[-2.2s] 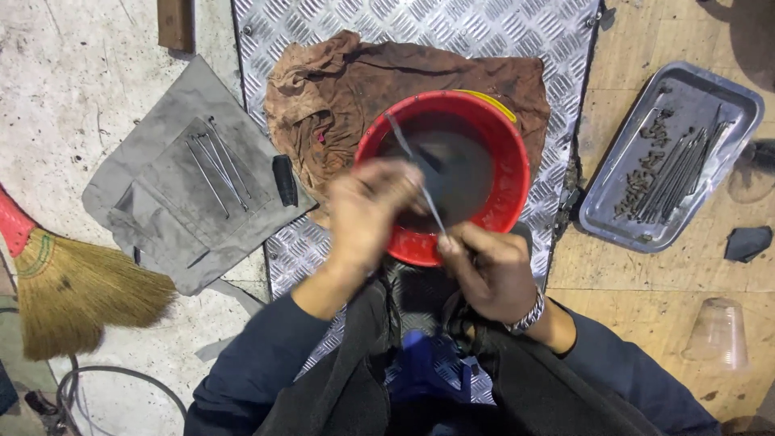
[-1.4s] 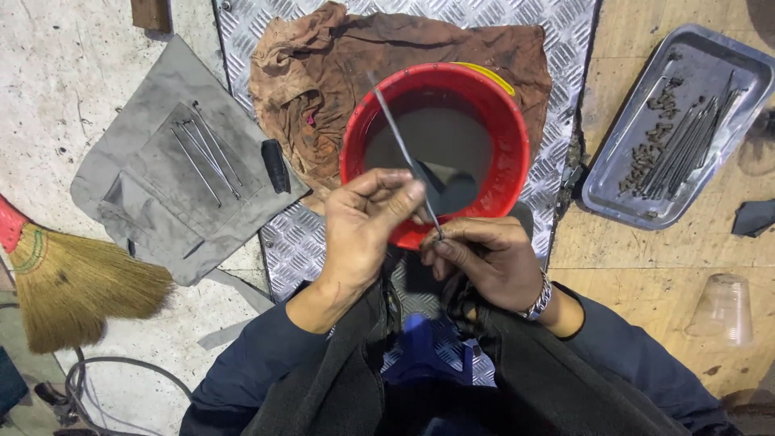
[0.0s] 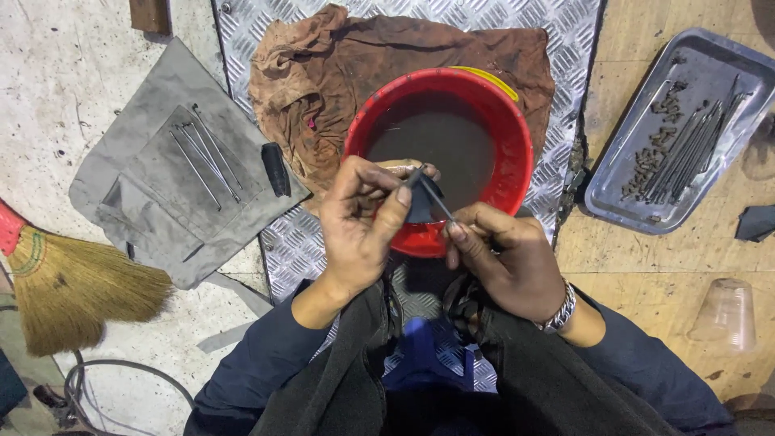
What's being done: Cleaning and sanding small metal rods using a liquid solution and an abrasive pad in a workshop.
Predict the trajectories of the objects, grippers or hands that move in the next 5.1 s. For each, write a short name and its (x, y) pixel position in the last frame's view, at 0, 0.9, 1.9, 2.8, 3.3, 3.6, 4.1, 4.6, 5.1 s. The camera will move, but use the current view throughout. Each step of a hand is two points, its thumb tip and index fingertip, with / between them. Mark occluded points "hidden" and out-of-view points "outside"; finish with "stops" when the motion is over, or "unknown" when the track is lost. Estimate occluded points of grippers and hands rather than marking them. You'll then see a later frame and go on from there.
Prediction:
thin metal spoke with hooked end: (441, 206) (445, 212) (443, 219) (436, 231) (435, 227) (434, 223) stops
dark folded piece of sandpaper: (420, 200) (411, 220) (382, 212) (392, 230) (386, 224) (380, 219) (386, 225) (381, 218) (379, 213)
left hand: (408, 190)/(399, 187) (415, 214)/(405, 204) (415, 206)/(406, 198) (422, 219)/(407, 217) (411, 201)/(400, 206) (406, 196)/(396, 202) (414, 209)/(403, 211) (407, 197)/(398, 203) (408, 194)/(398, 197)
right hand: (454, 226)/(440, 237) (452, 231)/(442, 230) (448, 232)/(443, 240) (446, 245)/(440, 261) (447, 240)/(437, 248) (446, 238)/(439, 246) stops

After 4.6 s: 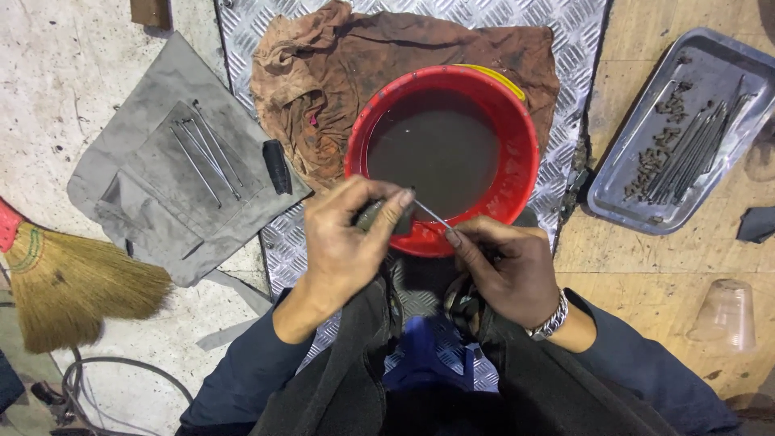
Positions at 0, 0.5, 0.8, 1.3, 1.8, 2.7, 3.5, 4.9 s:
dark folded piece of sandpaper: (384, 217) (381, 211) (380, 216) (397, 218) (398, 226) (382, 237) (411, 140) (411, 220)
left hand: (411, 196)/(402, 201) (411, 192)/(401, 196) (372, 178)/(371, 177) (413, 197)/(396, 184) (420, 203)/(387, 174) (396, 200)/(363, 163) (412, 155)/(413, 142) (418, 200)/(407, 192)
right hand: (449, 235)/(444, 243) (453, 234)/(445, 245) (453, 234)/(446, 254) (453, 243)/(446, 262) (450, 243)/(444, 258) (455, 241)/(448, 261) (452, 179)/(455, 173) (461, 232)/(456, 231)

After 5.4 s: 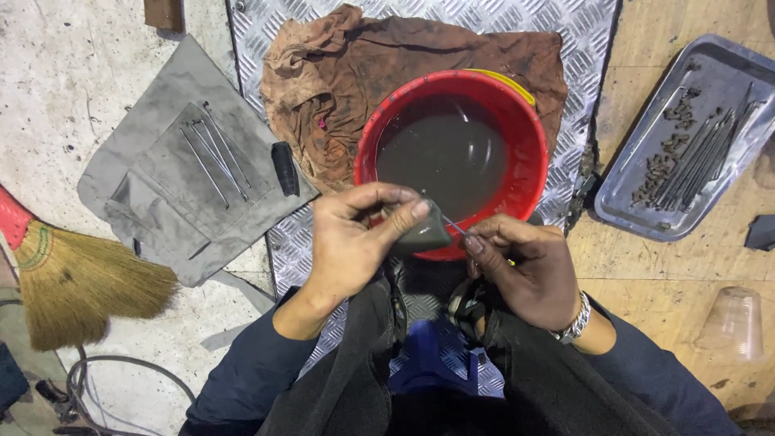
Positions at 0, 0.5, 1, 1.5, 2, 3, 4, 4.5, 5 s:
thin metal spoke with hooked end: (454, 225) (452, 225) (453, 223) (453, 226) (455, 226) (453, 221) (452, 223) (460, 191) (450, 210)
dark folded piece of sandpaper: (423, 230) (421, 226) (421, 227) (433, 238) (420, 228) (388, 223) (426, 234) (382, 190) (395, 205)
left hand: (427, 210)/(416, 203) (421, 201)/(413, 197) (422, 206)/(412, 201) (445, 221)/(435, 213) (432, 205)/(421, 194) (390, 190)/(382, 188) (442, 219)/(420, 210) (412, 180)/(403, 174) (394, 189)/(386, 177)
right hand: (464, 241)/(459, 243) (463, 242)/(460, 240) (461, 243)/(458, 239) (463, 240)/(459, 240) (468, 242)/(461, 241) (466, 240)/(461, 239) (461, 236)/(452, 250) (473, 208)/(477, 204) (469, 230)/(458, 227)

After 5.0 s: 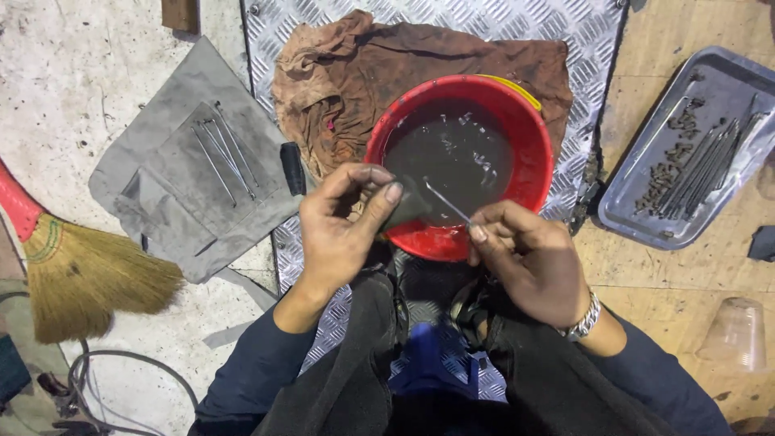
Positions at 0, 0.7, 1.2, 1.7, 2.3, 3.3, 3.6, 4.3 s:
thin metal spoke with hooked end: (457, 211) (458, 221) (457, 220) (454, 224) (460, 181) (433, 198) hidden hidden
dark folded piece of sandpaper: (403, 203) (424, 232) (413, 220) (418, 230) (405, 206) (401, 248) (272, 202) (304, 172)
left hand: (403, 188)/(395, 177) (447, 218)/(428, 213) (434, 198)/(413, 200) (440, 212)/(422, 210) (416, 183)/(400, 181) (435, 247)/(428, 243) (302, 189)/(297, 190) (319, 180)/(275, 142)
right hand: (475, 231)/(464, 227) (471, 235)/(465, 237) (472, 233)/(465, 242) (469, 237)/(463, 247) (476, 201)/(479, 196) (432, 211)/(438, 202) (441, 210)/(438, 201) (536, 184)/(525, 180)

